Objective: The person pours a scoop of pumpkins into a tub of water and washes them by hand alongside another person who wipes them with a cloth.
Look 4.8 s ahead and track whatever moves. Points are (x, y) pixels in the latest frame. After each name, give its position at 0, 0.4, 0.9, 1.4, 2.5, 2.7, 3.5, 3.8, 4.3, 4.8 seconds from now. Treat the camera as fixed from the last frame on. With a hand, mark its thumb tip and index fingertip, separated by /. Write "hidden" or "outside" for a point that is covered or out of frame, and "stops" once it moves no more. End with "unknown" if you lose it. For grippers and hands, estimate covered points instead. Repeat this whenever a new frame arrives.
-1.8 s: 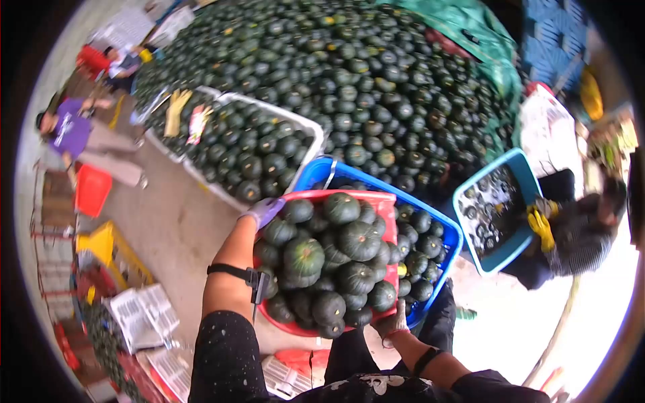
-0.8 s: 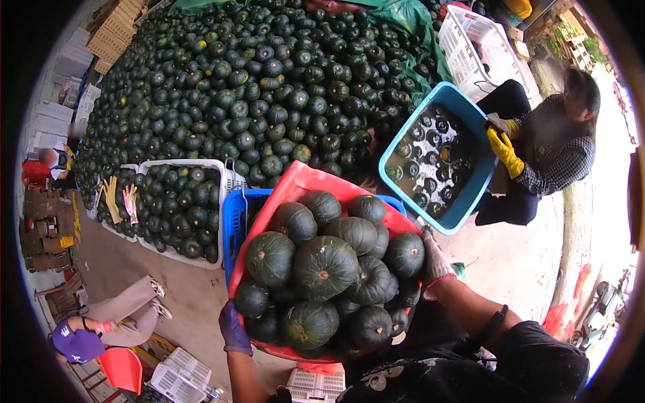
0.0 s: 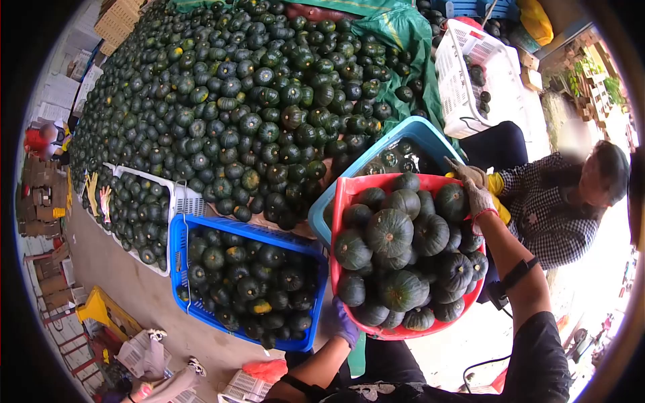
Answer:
red plastic scoop: (406, 256) (408, 256) (406, 250) (403, 248) (428, 327) (388, 349) (212, 279) (207, 296) stops
scoopful of green pumpkins: (406, 252) (403, 252) (395, 237) (380, 213) (386, 208) stops
left hand: (339, 294)/(355, 284) (352, 294)/(367, 289) (350, 282)/(366, 279) (360, 282)/(373, 280) (368, 359)/(370, 375) (324, 368)/(332, 377) (199, 360)/(199, 355) (258, 355)/(242, 349) (362, 241)/(362, 237) (364, 241)/(367, 231)
right hand: (467, 176)/(465, 182) (440, 171)/(440, 178) (419, 177)/(429, 184) (437, 185)/(442, 190) (519, 268)/(517, 262) (479, 325)/(474, 310) (274, 362)/(275, 355) (389, 279)/(400, 262) (389, 230)/(384, 216) (398, 239)/(393, 222)

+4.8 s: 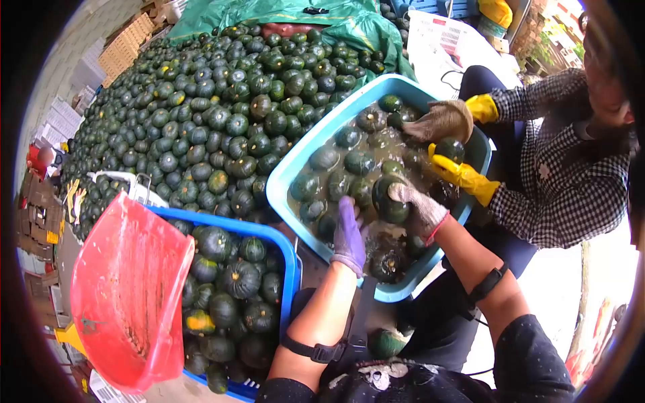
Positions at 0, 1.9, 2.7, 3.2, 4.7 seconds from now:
dark green pumpkin: (392, 198) (368, 215) (381, 227) (381, 210) (361, 224)
left hand: (343, 198)/(350, 200) (358, 198)/(357, 197) (372, 199)/(376, 197) (383, 205)/(372, 198) (366, 207)/(355, 204)
right hand: (396, 190)/(386, 177) (385, 200)/(382, 204) (388, 185)/(371, 194) (406, 182)/(393, 188) (370, 204)/(363, 204)

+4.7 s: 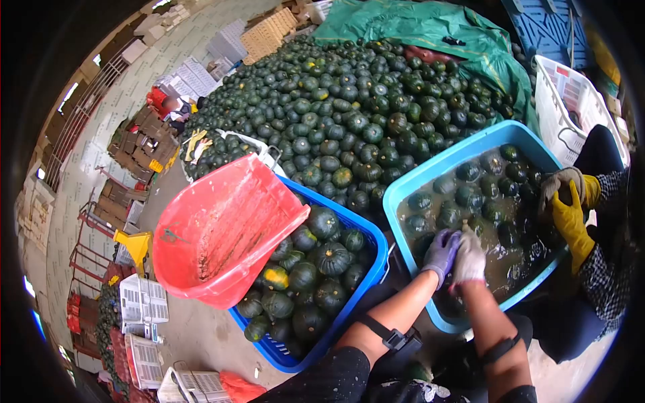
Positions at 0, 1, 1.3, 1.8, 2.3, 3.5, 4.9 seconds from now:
dark green pumpkin: (453, 252) (455, 250) (461, 257) (460, 244) (470, 239) hidden hidden
dark green pumpkin: hidden hidden hidden hidden hidden (436, 244) (464, 252)
left hand: (462, 238)/(455, 233) (469, 235)/(461, 236) (459, 224)/(465, 234) (455, 218)/(466, 221) (471, 228)/(465, 214) (442, 253)/(433, 226) (459, 224)/(469, 227)
right hand: (467, 234)/(462, 234) (469, 232)/(465, 242) (481, 232)/(471, 235) (480, 229)/(472, 227) (495, 219)/(483, 219) (467, 257)/(467, 255) (478, 220)/(468, 227)

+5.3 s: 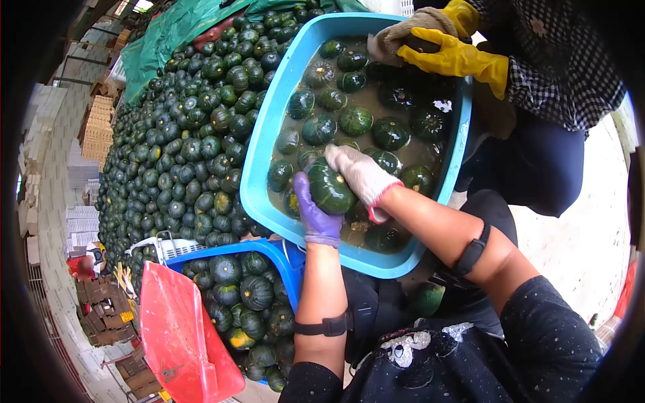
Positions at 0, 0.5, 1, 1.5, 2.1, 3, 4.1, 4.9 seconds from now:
dark green pumpkin: (331, 186) (342, 189) (341, 180) (331, 174) (127, 99) hidden hidden hidden
dark green pumpkin: hidden hidden hidden hidden hidden (336, 212) (340, 199) (341, 182)
left hand: (296, 175)/(318, 157) (310, 173)/(328, 161) (304, 175)/(320, 161) (324, 177)/(315, 175) (297, 186)/(287, 183) (313, 193)/(327, 175) (313, 178)/(328, 171) (320, 176)/(330, 169)
right hand: (332, 154)/(329, 156) (333, 146)/(330, 159) (350, 131)/(337, 143) (355, 140)/(357, 148) (369, 104)/(361, 119) (319, 201)/(321, 181) (346, 152)/(340, 166) (349, 147)/(336, 158)

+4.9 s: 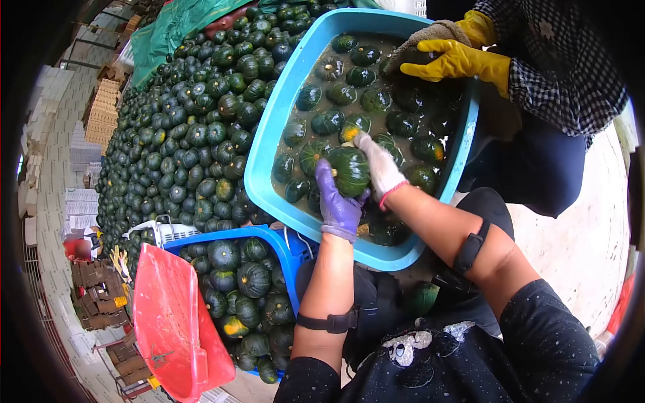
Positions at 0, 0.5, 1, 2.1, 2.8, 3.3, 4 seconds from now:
dark green pumpkin: (347, 171) (344, 166) (350, 185) hidden hidden hidden hidden
olive green pumpkin: hidden hidden hidden (342, 185) (345, 176) (339, 168) (336, 164)
left hand: (327, 163)/(337, 158) (321, 155)/(337, 165) (324, 163)/(347, 164) (319, 166)/(324, 167) (325, 168)/(323, 166) (312, 163)/(336, 154) (345, 164)/(325, 149)
right hand: (357, 137)/(343, 147) (354, 132)/(334, 145) (365, 134)/(363, 147) (339, 156)/(347, 159) (366, 145)/(361, 161) (355, 132)/(351, 140) (340, 140)/(341, 143)

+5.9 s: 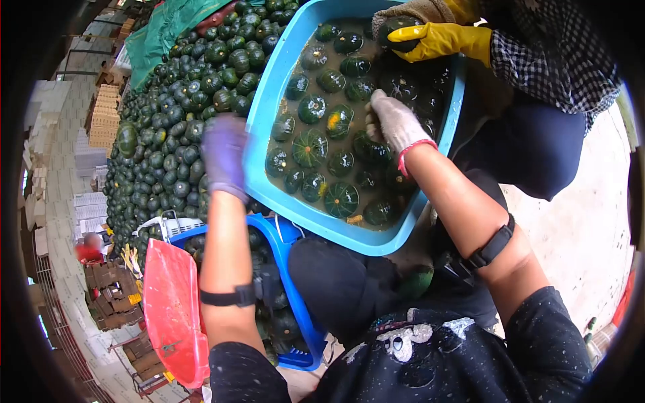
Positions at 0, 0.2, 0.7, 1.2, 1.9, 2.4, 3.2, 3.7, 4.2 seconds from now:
small dark green pumpkin: hidden (349, 190) (332, 183) (336, 180) (327, 161) (340, 171) (288, 52) hidden hidden
small dark green pumpkin: hidden hidden hidden hidden hidden hidden hidden (374, 175) (334, 178)
left hand: (240, 137)/(244, 134) (354, 209)/(338, 178) (325, 165)/(332, 162) (327, 154)/(332, 150) (306, 153)/(318, 147) (325, 151)/(331, 159) (270, 77)/(289, 75) (388, 173)/(377, 163) (325, 157)/(332, 149)
right hand: (374, 96)/(368, 120) (354, 162)/(357, 161) (330, 165)/(331, 165) (331, 154)/(332, 149) (320, 153)/(331, 140) (327, 150)/(336, 154) (372, 80)/(365, 93) (361, 96)/(359, 110) (322, 144)/(324, 150)

